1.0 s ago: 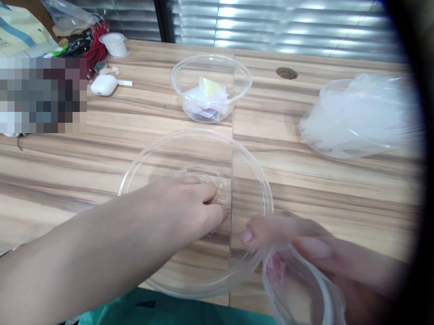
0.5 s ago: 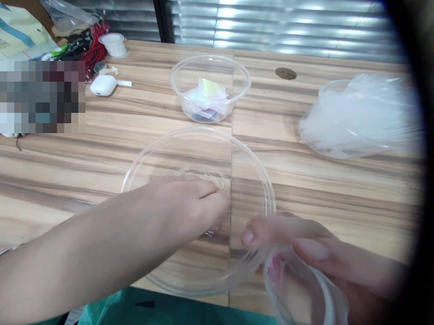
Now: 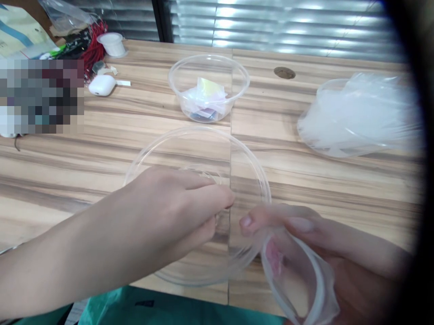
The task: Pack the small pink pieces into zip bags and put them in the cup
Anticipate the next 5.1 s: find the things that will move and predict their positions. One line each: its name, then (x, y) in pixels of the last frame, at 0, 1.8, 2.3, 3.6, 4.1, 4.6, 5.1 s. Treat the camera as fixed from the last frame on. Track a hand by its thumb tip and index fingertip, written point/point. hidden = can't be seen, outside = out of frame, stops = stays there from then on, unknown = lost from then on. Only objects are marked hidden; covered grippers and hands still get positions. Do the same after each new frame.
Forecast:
small clear zip bag with pink pieces: (296, 274) (310, 315) (362, 242) (195, 221) (190, 232) (189, 233) (182, 248)
left hand: (211, 212)/(213, 222) (218, 222)/(251, 229) (191, 153)/(202, 156) unknown

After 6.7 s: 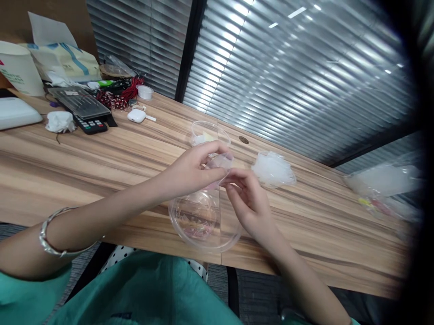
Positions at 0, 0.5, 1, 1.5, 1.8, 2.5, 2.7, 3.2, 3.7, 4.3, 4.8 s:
small clear zip bag with pink pieces: (218, 168) (220, 174) (222, 181) (220, 178) stops
left hand: (228, 171)/(236, 162) (226, 182)/(236, 173) (226, 189)/(238, 180) (226, 186)/(237, 174) (230, 188)/(237, 172) (230, 177)/(235, 167) (228, 176)/(235, 169) (231, 180)/(237, 172) (229, 182)/(236, 160) (232, 181)/(235, 163) (227, 180)/(236, 168)
right hand: (230, 186)/(225, 175) (221, 203)/(193, 203) (212, 201)/(192, 195) (212, 212)/(198, 205) (208, 210)/(200, 210) (207, 213)/(193, 210) (211, 225)/(204, 234) (213, 235)/(211, 248) (211, 229)/(211, 239) (209, 218)/(207, 225) (209, 224)/(204, 231)

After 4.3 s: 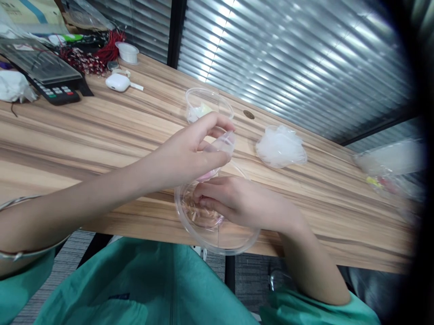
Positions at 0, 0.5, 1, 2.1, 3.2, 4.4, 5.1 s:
small clear zip bag with pink pieces: (218, 152) (215, 154) (217, 154) (218, 155) (218, 155) (207, 144) (210, 157)
left hand: (231, 158)/(236, 136) (225, 157)/(237, 142) (229, 160)/(237, 145) (227, 162)/(238, 150) (229, 162)/(238, 151) (216, 156)/(221, 145) (208, 170)/(226, 148)
right hand: (204, 201)/(201, 209) (203, 208)/(198, 215) (204, 208)/(203, 220) (202, 210)/(203, 219) (199, 206)/(204, 211) (221, 155)/(226, 155) (218, 157)/(219, 155)

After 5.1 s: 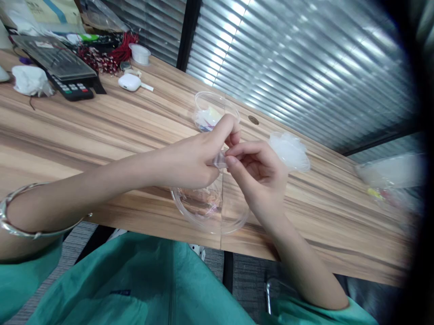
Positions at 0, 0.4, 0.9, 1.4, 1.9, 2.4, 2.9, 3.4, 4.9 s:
small clear zip bag with pink pieces: (219, 159) (219, 155) (221, 156) (222, 151) (223, 147) (210, 146) (221, 147) (222, 149) (225, 153)
left hand: (216, 171)/(236, 151) (235, 166)/(242, 143) (237, 168)/(247, 150) (247, 164)/(258, 146) (247, 157)/(258, 142) (242, 125)/(239, 138) (245, 146)/(237, 150) (246, 151)/(238, 152) (246, 158)/(238, 156)
right hand: (226, 159)/(228, 157) (227, 159)/(227, 159) (229, 158)/(219, 157) (234, 156)/(229, 151) (234, 162)/(241, 144) (227, 178)/(218, 185) (214, 194)/(201, 195) (210, 196)/(202, 201) (198, 192)/(185, 190)

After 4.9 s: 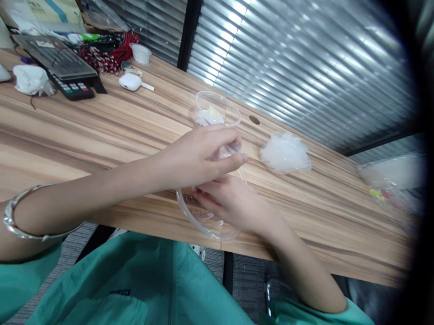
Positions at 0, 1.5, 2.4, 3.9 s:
small clear zip bag with pink pieces: (225, 153) (225, 155) (229, 153) (219, 161)
left hand: (246, 158)/(239, 156) (245, 159)/(238, 160) (255, 160)/(252, 158) (234, 181)/(270, 147)
right hand: (198, 192)/(185, 190) (196, 198)/(193, 211) (263, 154)/(264, 157) (227, 164)/(227, 162)

